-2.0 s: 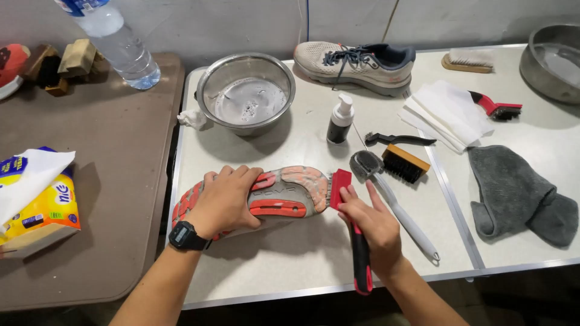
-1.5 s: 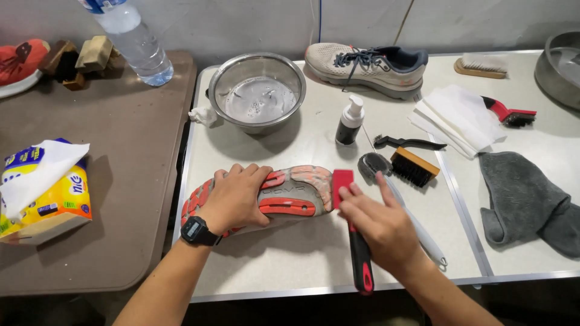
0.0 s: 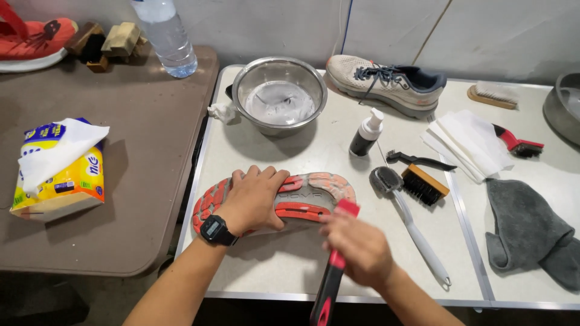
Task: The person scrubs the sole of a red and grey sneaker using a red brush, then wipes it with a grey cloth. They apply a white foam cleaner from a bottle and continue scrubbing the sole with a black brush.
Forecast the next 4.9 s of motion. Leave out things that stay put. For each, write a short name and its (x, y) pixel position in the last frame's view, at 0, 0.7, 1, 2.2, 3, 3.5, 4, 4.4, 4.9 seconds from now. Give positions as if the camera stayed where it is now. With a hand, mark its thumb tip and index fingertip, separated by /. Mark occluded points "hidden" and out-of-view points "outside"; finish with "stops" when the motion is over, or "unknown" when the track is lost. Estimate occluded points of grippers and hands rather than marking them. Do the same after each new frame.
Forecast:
red and grey sneaker: (275, 201) (274, 202) (273, 203) (288, 238) stops
red brush with black and red handle: (334, 264) (354, 209) (357, 208) (325, 243) (340, 231) (362, 212) (358, 225) (368, 245) (367, 206)
left hand: (277, 225)/(287, 177) (275, 224)/(286, 176) (273, 226)/(285, 179) (288, 221)/(290, 206) (291, 236)/(291, 206) (311, 255)/(290, 208) stops
right hand: (318, 255)/(320, 237) (335, 208)/(335, 200) (340, 196)/(339, 192) (319, 225)/(312, 224) (339, 212)/(331, 217) (358, 198)/(350, 199) (349, 214)/(345, 212) (361, 229)/(353, 233) (371, 196)/(359, 198)

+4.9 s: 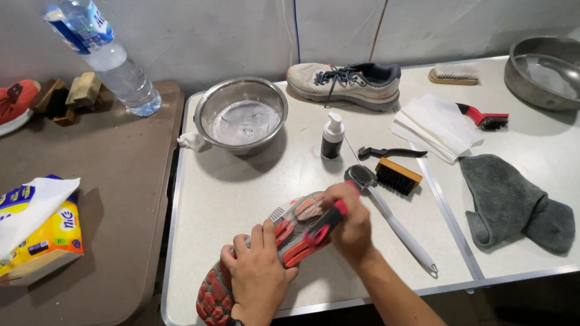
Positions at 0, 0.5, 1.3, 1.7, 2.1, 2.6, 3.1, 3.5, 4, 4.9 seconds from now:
red and grey sneaker: (270, 251) (270, 249) (268, 249) (269, 250) (262, 231) (258, 229) stops
red brush with black and red handle: (334, 212) (321, 207) (282, 257) (327, 207) (348, 250) (343, 261) (339, 259) (332, 287) (333, 280) (365, 265)
left hand: (296, 269)/(267, 224) (297, 268)/(268, 221) (270, 239)/(264, 224) (296, 266)/(266, 221) (275, 257)/(265, 204) (268, 252)/(269, 205) (267, 250)/(268, 205) (266, 250)/(270, 205) (266, 253)/(270, 207) (267, 251)/(267, 209)
right hand: (335, 202)/(327, 206) (327, 197)/(317, 199) (285, 229)/(281, 234) (330, 197)/(325, 201) (335, 236)/(330, 237) (327, 245)/(324, 248) (324, 246)/(322, 247) (323, 289)/(317, 291) (325, 275)/(320, 275) (345, 253)/(334, 235)

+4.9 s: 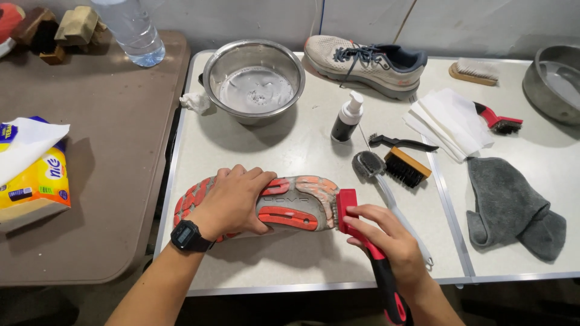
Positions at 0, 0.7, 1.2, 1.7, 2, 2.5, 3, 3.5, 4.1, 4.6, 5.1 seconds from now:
red and grey sneaker: (258, 205) (258, 206) (260, 223) (264, 230) (270, 230) (275, 230) (274, 227) (274, 227) (277, 225) stops
red brush with black and red handle: (372, 252) (355, 242) (348, 229) (345, 229) (351, 215) (353, 220) (345, 228) (366, 237) (385, 206) (385, 224) (386, 239)
left hand: (267, 227)/(272, 184) (270, 229)/(273, 188) (286, 247)/(269, 190) (274, 264)/(245, 206) (283, 262)/(248, 211) (285, 260)/(250, 211) (284, 259)/(247, 211) (282, 259)/(248, 211) (284, 260)/(250, 210) stops
right hand: (352, 238)/(345, 219) (340, 224)/(336, 212) (335, 214)/(331, 204) (329, 215)/(327, 205) (336, 198)/(334, 193) (332, 206)/(333, 199) (324, 213)/(324, 211) (343, 221)/(342, 214) (372, 193)/(367, 189) (366, 208)/(367, 196) (368, 223)/(372, 212)

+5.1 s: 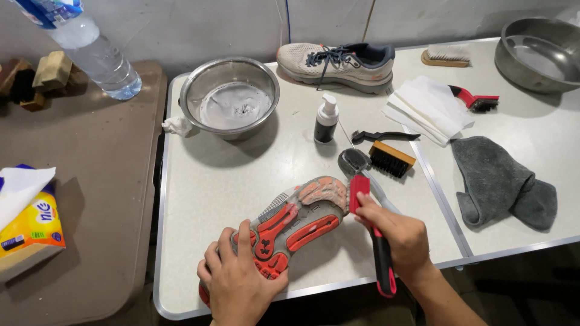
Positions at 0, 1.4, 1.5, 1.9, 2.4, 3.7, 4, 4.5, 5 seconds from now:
red brush with black and red handle: (374, 235) (336, 220) (317, 253) (324, 235) (333, 247) (376, 237) (348, 230) (320, 248) (351, 213)
right hand: (356, 221)/(357, 210) (329, 201)/(320, 201) (309, 239)/(296, 233) (308, 221)/(300, 215) (325, 230)/(314, 226) (361, 225)/(357, 214) (336, 213)/(332, 206) (316, 231)/(305, 223) (347, 199)/(339, 192)

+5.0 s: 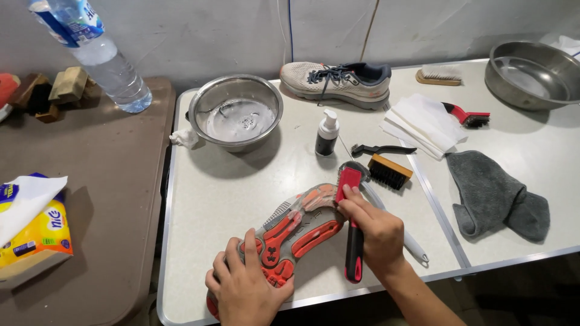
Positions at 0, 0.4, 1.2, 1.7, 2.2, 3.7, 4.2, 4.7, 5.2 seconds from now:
red brush with black and red handle: (353, 223) (334, 243) (345, 229) (377, 228) (379, 226) (375, 200) (365, 222) (382, 224) (380, 227)
right hand: (348, 209)/(341, 202) (324, 229)/(316, 218) (328, 219)/(321, 212) (357, 221)/(353, 215) (359, 219)/(358, 208) (353, 201)/(354, 200) (359, 214)/(352, 219) (366, 214)/(365, 214) (363, 218)/(362, 218)

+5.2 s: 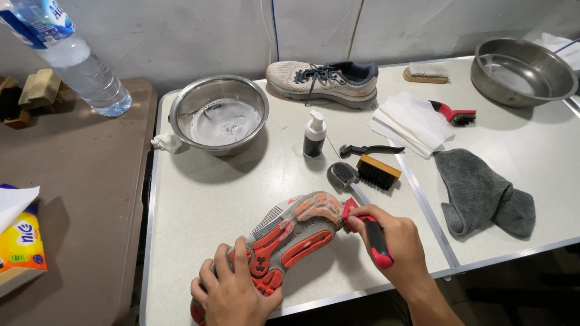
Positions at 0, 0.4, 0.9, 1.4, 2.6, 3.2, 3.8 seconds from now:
red brush with black and red handle: (369, 230) (372, 215) (384, 219) (365, 227) (384, 236) (374, 223) (376, 242)
right hand: (352, 221)/(351, 221) (358, 208)/(355, 211) (363, 209)/(363, 211) (346, 220)/(343, 221) (361, 224)/(361, 221) (348, 216)/(344, 191) (359, 235)/(343, 223)

